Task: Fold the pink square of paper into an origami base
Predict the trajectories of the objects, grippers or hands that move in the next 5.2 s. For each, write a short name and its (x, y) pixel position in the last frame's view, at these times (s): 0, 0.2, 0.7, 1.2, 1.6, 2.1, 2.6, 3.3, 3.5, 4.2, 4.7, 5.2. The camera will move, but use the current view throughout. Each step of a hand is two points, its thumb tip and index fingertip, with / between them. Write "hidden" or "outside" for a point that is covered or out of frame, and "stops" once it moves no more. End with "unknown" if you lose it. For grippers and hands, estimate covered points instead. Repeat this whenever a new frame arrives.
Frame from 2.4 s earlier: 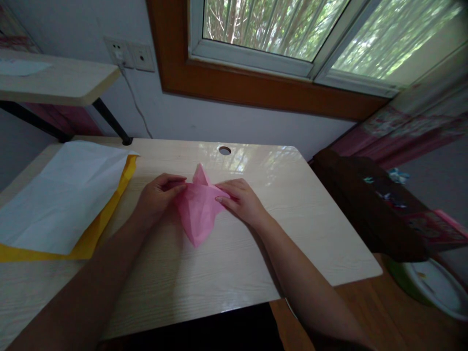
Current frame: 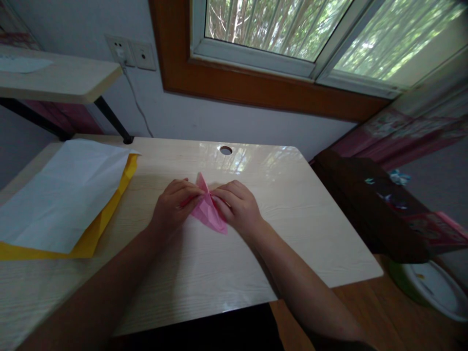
pink square of paper: (207, 205) (207, 203) (206, 204) (206, 206) (208, 208) (203, 216) (205, 197) (218, 181) (219, 182) (222, 179) (212, 182) (202, 214)
left hand: (202, 197)/(205, 197) (201, 197)/(205, 196) (199, 193)/(201, 192) (201, 197)/(203, 196) (204, 200)/(206, 199) (203, 202)/(206, 200) (206, 204)/(201, 199) (200, 193)/(196, 175) (199, 191)/(194, 176) (197, 191)/(195, 183) (201, 196)/(201, 195) (201, 199)/(208, 186)
right hand: (215, 200)/(209, 196) (216, 201)/(209, 196) (217, 197)/(211, 195) (214, 203)/(208, 199) (215, 202)/(210, 198) (212, 205)/(208, 201) (218, 197)/(216, 197) (237, 182)/(236, 184) (238, 181)/(237, 184) (239, 182)/(238, 182) (228, 188)/(226, 188) (216, 207)/(213, 203)

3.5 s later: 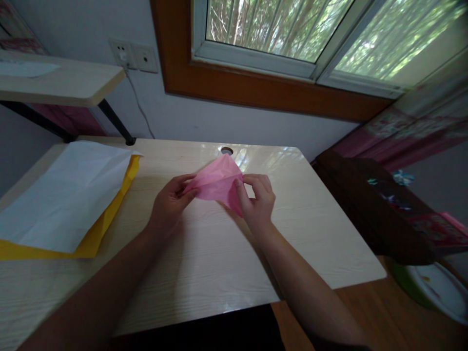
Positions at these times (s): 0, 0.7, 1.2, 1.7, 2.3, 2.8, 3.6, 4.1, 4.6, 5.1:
pink square of paper: (220, 182) (223, 180) (213, 182) (203, 214) (203, 216) (205, 214) (209, 206) (214, 207) (214, 208) (208, 205)
left hand: (201, 191)/(195, 176) (199, 192)/(197, 183) (202, 197)/(202, 195) (203, 200)/(210, 187) (204, 200)/(205, 201) (207, 207)/(212, 200) (203, 202)/(208, 196) (204, 204)/(214, 193) (205, 213)/(213, 202) (199, 210)/(197, 192)
right hand: (239, 182)/(238, 185) (241, 182)/(240, 183) (229, 189)/(227, 189) (217, 207)/(214, 203) (214, 206)/(212, 206) (218, 201)/(217, 202) (221, 197)/(216, 194) (221, 196)/(217, 194) (222, 202)/(217, 200) (218, 220)/(215, 190)

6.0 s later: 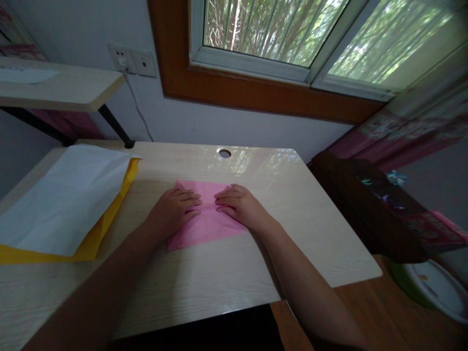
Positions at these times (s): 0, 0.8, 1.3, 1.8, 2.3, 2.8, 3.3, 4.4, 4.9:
pink square of paper: (208, 213) (206, 209) (210, 203) (212, 198) (212, 185) (211, 202) (203, 206) (199, 185) (201, 183)
left hand: (199, 212)/(203, 204) (201, 203)/(205, 202) (192, 196)/(195, 195) (184, 187)/(185, 188) (161, 171)/(166, 174) (172, 176)/(177, 171) (177, 177)/(188, 178) (168, 177)/(159, 173) (170, 179)/(160, 169)
right hand: (218, 210)/(215, 205) (213, 203)/(208, 204) (237, 190)/(234, 190) (247, 182)/(245, 186) (250, 180)/(249, 184) (248, 181)/(246, 185) (243, 183)/(241, 186) (236, 188)/(243, 166) (227, 197)/(227, 174)

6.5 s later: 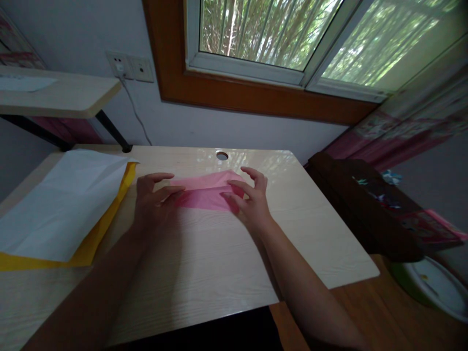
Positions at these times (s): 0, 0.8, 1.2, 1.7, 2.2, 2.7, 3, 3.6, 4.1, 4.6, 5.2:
pink square of paper: (206, 192) (207, 203) (208, 200) (207, 204) (205, 203) (202, 204) stops
left hand: (183, 194)/(182, 190) (182, 194)/(184, 191) (173, 185)/(173, 188) (167, 180)/(173, 183) (186, 196)/(183, 182) (193, 201)/(189, 183) (189, 200)/(185, 179) (194, 214)/(197, 195) (195, 215)/(198, 196) (193, 211)/(195, 195) (191, 205)/(194, 200)
right hand: (226, 194)/(227, 184) (235, 191)/(231, 192) (240, 188)/(237, 189) (238, 189)/(236, 190) (227, 199)/(222, 194) (216, 212)/(213, 188) (215, 214)/(211, 192) (215, 221)/(211, 194) (209, 222)/(206, 194) (210, 215)/(206, 194) (211, 208)/(207, 197)

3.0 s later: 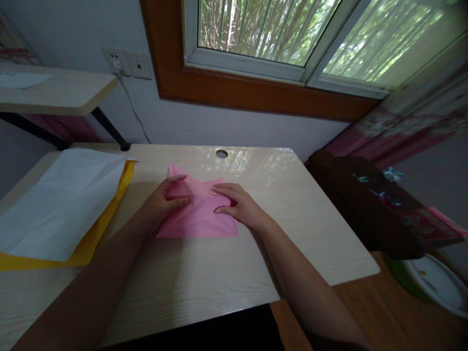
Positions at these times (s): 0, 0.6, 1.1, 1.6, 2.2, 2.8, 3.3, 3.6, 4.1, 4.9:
left hand: (189, 198)/(185, 177) (194, 213)/(197, 193) (195, 213)/(197, 194) (193, 209)/(195, 193) (191, 203)/(194, 198) (188, 198)/(190, 200) (187, 197)/(190, 198) (188, 195)/(189, 194) (189, 194)/(190, 193) (191, 199)/(193, 202)
right hand: (215, 212)/(211, 190) (215, 219)/(211, 193) (209, 221)/(206, 192) (209, 213)/(206, 192) (211, 206)/(207, 196) (217, 198)/(215, 199) (215, 198)/(215, 198) (216, 195)/(216, 197) (215, 196)/(214, 196) (210, 211)/(207, 194)

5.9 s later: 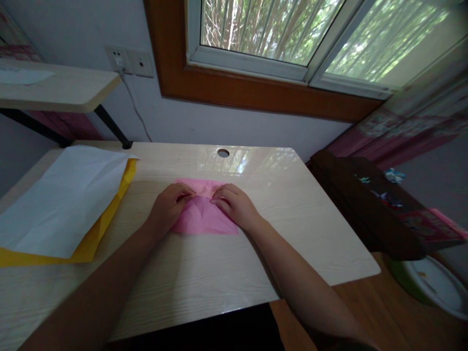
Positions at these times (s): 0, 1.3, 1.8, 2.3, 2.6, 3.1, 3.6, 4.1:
pink square of paper: (203, 206) (204, 204) (203, 203) (204, 206) (203, 208) (203, 211) (202, 209) (204, 188)
left hand: (190, 197)/(193, 196) (195, 196)/(195, 195) (195, 197)/(198, 198) (199, 199)/(201, 200) (198, 199)/(200, 199) (197, 200)/(200, 198) (191, 193)/(193, 185) (162, 188)/(172, 176)
right hand: (213, 200)/(213, 202) (214, 198)/(215, 199) (213, 200)/(213, 200) (213, 201)/(208, 195) (215, 203)/(205, 197) (212, 203)/(205, 204) (215, 204)/(205, 204) (228, 192)/(219, 184)

